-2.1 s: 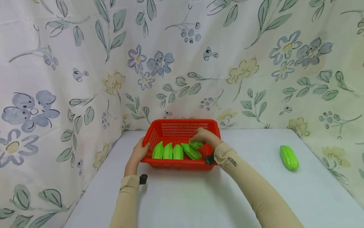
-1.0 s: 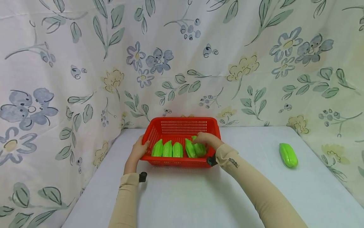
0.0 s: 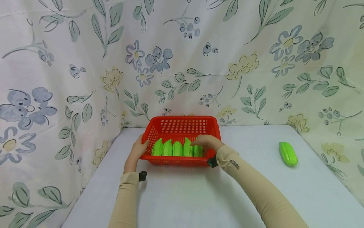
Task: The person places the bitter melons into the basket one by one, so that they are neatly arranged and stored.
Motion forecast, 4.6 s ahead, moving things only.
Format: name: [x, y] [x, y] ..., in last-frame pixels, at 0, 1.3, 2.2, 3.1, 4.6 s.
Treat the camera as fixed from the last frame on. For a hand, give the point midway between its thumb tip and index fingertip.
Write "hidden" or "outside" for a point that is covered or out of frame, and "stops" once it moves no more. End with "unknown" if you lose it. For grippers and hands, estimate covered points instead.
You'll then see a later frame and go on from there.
right hand: [193, 144] [195, 138] [199, 131] [217, 125] [275, 130]

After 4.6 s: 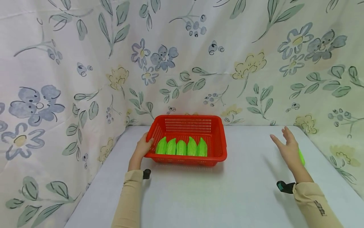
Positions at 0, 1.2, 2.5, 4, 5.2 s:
green bitter melon: [301, 157] hidden hidden [288, 143] [261, 127]

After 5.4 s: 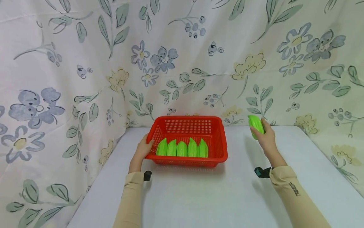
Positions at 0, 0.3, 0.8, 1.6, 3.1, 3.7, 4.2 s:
green bitter melon: [256, 126] [248, 125] [235, 124] [217, 127] [210, 141] [210, 146] hidden
right hand: [259, 122] [251, 121] [236, 120] [217, 123] [206, 140] [205, 143] unknown

